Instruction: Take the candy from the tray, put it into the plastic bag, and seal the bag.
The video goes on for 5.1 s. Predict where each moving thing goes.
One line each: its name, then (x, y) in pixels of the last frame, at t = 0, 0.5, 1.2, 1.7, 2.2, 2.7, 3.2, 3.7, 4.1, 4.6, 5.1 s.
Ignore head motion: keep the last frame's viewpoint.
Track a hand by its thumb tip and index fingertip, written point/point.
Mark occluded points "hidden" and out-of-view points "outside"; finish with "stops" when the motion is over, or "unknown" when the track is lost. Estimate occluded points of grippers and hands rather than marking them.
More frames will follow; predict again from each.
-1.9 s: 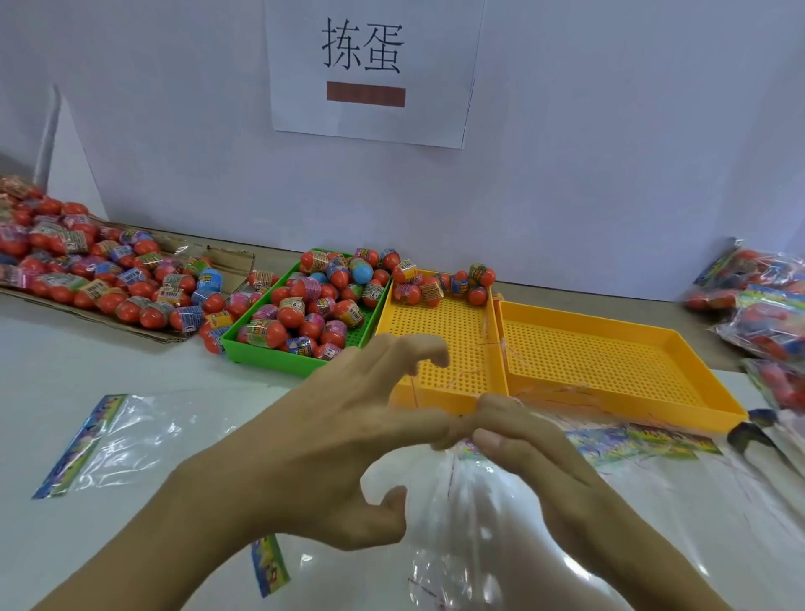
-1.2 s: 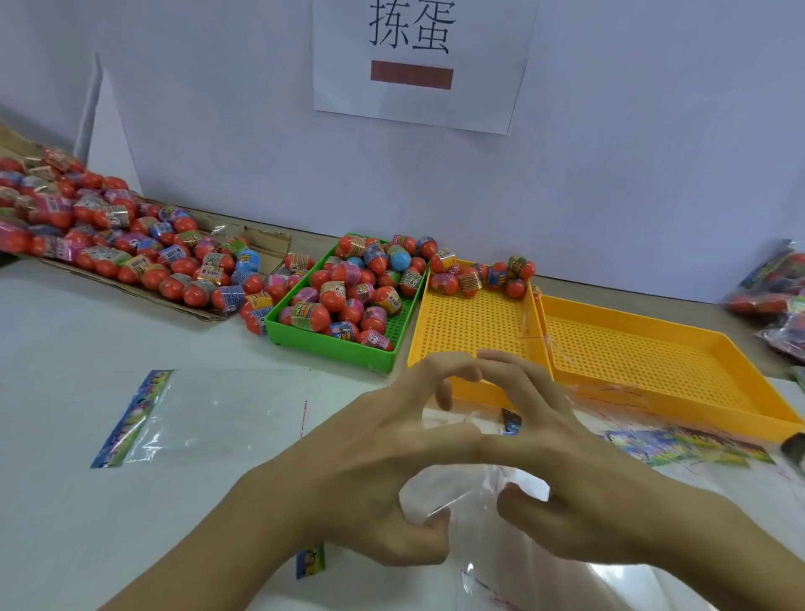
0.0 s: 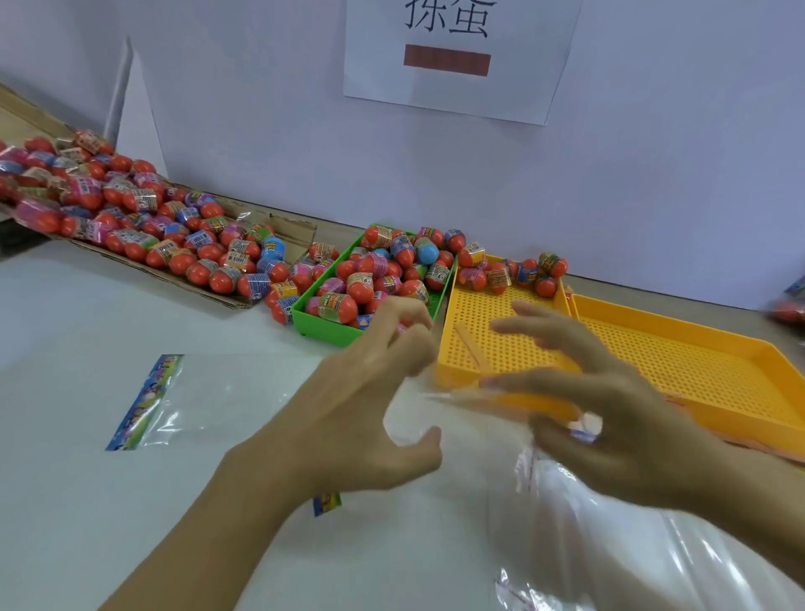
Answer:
clear plastic bag with colorful header: (396, 422) (348, 328) (344, 334) (301, 312) (332, 330) (339, 334) (328, 328) (339, 337) (347, 338) (367, 355) (362, 398)
red candy egg with tan label: (414, 291) (410, 279) (402, 254) (307, 331) (347, 300) (346, 315) hidden hidden hidden hidden hidden
red candy egg with pink label: (403, 313) (403, 313) (403, 313) (403, 313) (386, 223) (357, 279) (326, 338) (337, 345) (345, 347) (367, 361) (380, 393)
red candy egg with purple label: (402, 333) (402, 333) (402, 333) (402, 333) (402, 333) (402, 333) (403, 259) (382, 226) (396, 219) (388, 249) (452, 306)
left hand: (455, 435)/(430, 377) (379, 355)/(343, 311) (376, 361)/(351, 307) (339, 300)/(283, 269) (363, 352)/(338, 297) (362, 338)/(331, 301) (351, 331)/(320, 298) (355, 335)/(335, 289) (368, 338)/(339, 289) (388, 359)/(373, 301) (420, 418)/(407, 378)
right hand: (526, 417)/(477, 389) (411, 307)/(404, 310) (404, 267)/(413, 223) (402, 290)/(398, 274) (381, 233)/(388, 201) (353, 276)/(333, 287) (394, 246)/(407, 245) (390, 242)/(396, 207) (405, 229)/(410, 202) (405, 244)/(400, 224) (458, 304)/(452, 295)

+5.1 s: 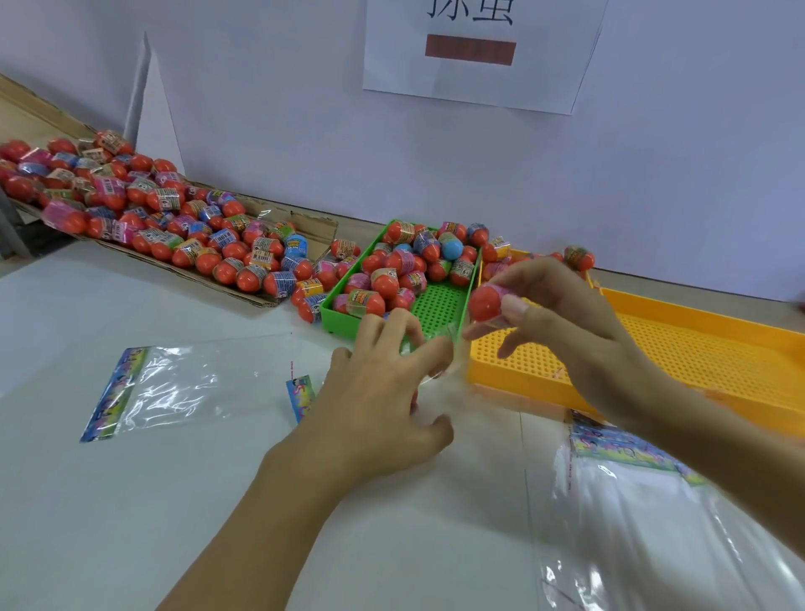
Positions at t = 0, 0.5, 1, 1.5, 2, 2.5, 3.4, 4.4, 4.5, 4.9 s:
clear plastic bag with colorful header: (396, 397) (418, 422) (422, 424) (407, 443) (411, 442) (410, 441) (409, 438) (402, 437) (385, 439) (356, 448)
red candy egg with pink label: (419, 393) (430, 423) (432, 427) (413, 441) (411, 447) (407, 438) hidden hidden hidden hidden
red candy egg with purple label: (492, 304) (491, 376) (440, 409) (445, 420) (422, 427) (421, 424) (418, 431) hidden hidden hidden
red candy egg with brown label: (528, 271) (528, 271) (528, 271) (528, 271) (528, 271) (528, 271) (508, 306) (415, 418) (405, 428) (394, 441)
left hand: (455, 417)/(442, 376) (465, 452)/(472, 409) (467, 442)/(461, 394) (463, 532)/(455, 397) (471, 531)/(472, 389) (490, 504)/(470, 406) (471, 486)/(442, 422) (481, 477)/(468, 375) (472, 478)/(464, 365) (437, 474)/(423, 402)
right hand: (496, 301)/(488, 291) (487, 394)/(480, 367) (437, 384)/(439, 401) (441, 423)/(464, 424) (433, 422)/(440, 447) (490, 311)/(495, 328) (494, 319)/(509, 286) (437, 434)/(399, 398) (438, 443)/(403, 390) (442, 453)/(384, 399)

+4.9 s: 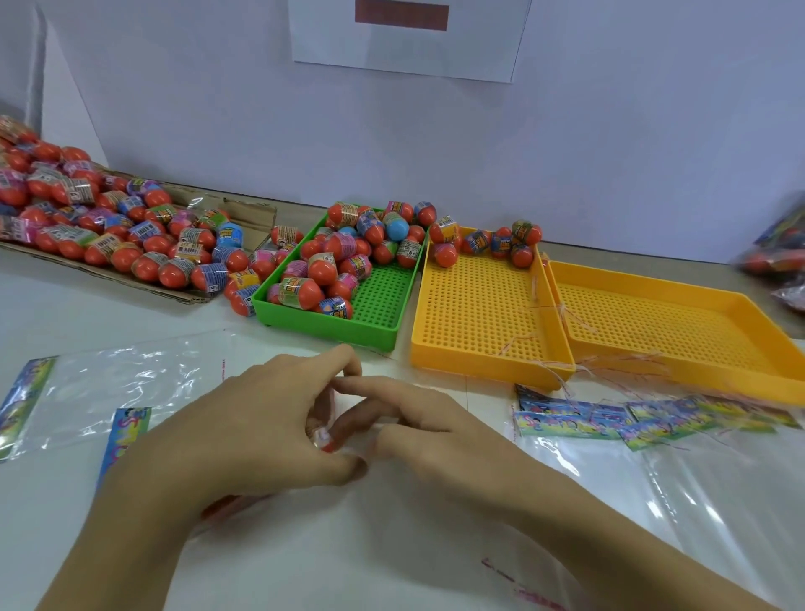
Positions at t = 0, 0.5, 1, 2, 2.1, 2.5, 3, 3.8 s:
clear plastic bag with colorful header: (283, 447) (287, 427) (476, 326) (570, 344) (572, 346) (562, 348) (589, 356) (585, 357)
red candy egg with tan label: hidden hidden (476, 378) (564, 398) (567, 403) (551, 398) hidden hidden
red candy egg with pink label: hidden (293, 455) (474, 313) (558, 331) (561, 335) (531, 336) (565, 353) (563, 367)
red candy egg with purple label: hidden (315, 419) (499, 321) (593, 370) (600, 373) (584, 375) (614, 391) (613, 395)
red candy egg with brown label: (323, 436) (321, 316) (487, 261) (588, 284) (581, 288) (567, 301) (603, 298) (595, 308)
left hand: (372, 465)/(361, 391) (362, 337)/(359, 299) (542, 183)/(464, 185) (591, 368)/(577, 279) (605, 366)/(581, 284) (559, 337)/(566, 290) (616, 425)/(591, 299) (623, 395)/(588, 301)
right hand: (377, 444)/(312, 392) (405, 365)/(404, 345) (482, 338)/(476, 301) (602, 316)/(588, 285) (604, 316)/(596, 292) (596, 326)/(595, 282) (650, 311)/(607, 300) (619, 321)/(597, 309)

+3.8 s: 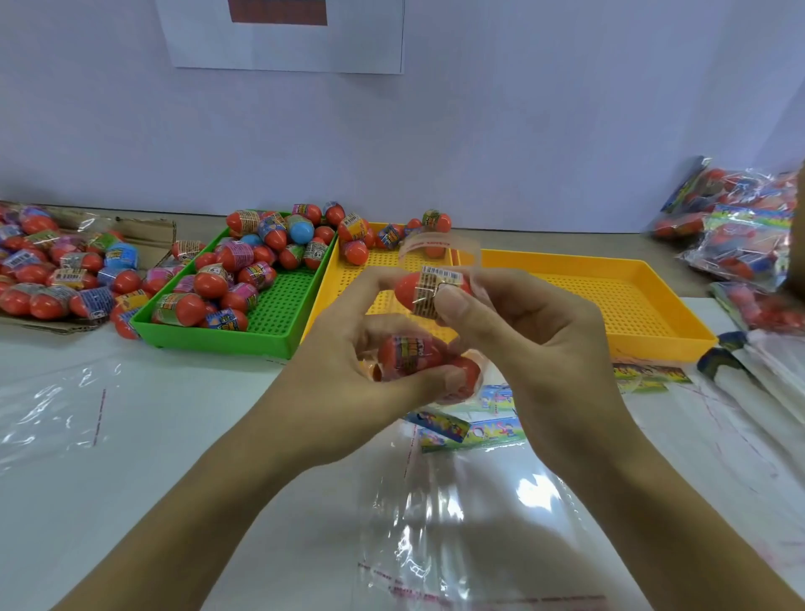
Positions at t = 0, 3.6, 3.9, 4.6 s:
clear plastic bag with colorful header: (430, 343) hidden (394, 465) (387, 450)
red candy egg with pink label: (410, 355) hidden (391, 447) (388, 432)
red candy egg with purple label: (458, 378) hidden (397, 500) (391, 476)
red candy egg with brown label: (433, 292) hidden (440, 462) (432, 438)

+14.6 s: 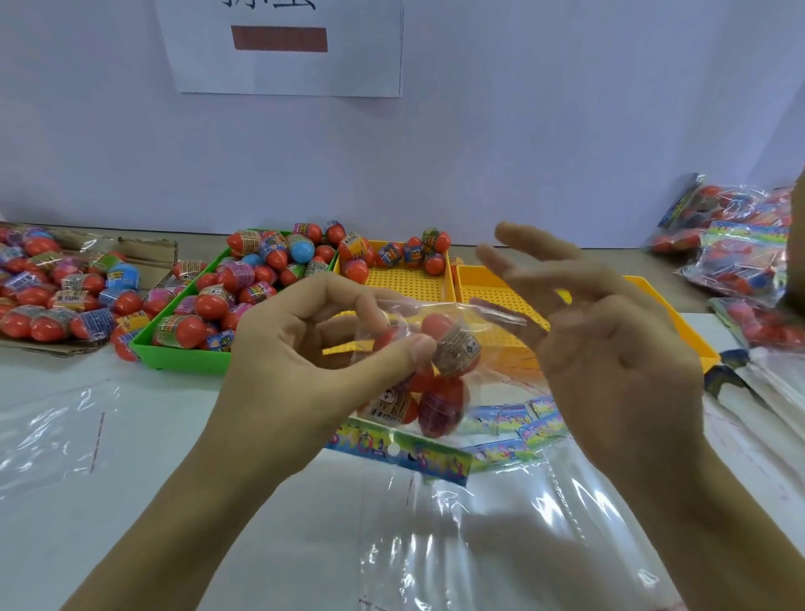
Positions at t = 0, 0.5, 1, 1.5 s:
clear plastic bag with colorful header: (415, 384) (425, 427) (437, 286) hidden
red candy egg with tan label: (389, 404) (386, 428) hidden hidden
red candy egg with pink label: (402, 353) (418, 380) hidden hidden
red candy egg with purple label: (441, 406) (462, 443) hidden hidden
red candy egg with brown label: (452, 345) (469, 354) hidden hidden
left hand: (426, 354)/(388, 338) (403, 340)/(396, 321) (373, 283)/(300, 220) (420, 326)/(379, 325)
right hand: (548, 319)/(510, 300) (508, 348)/(455, 355) (460, 332)/(433, 276) (690, 159)/(643, 122)

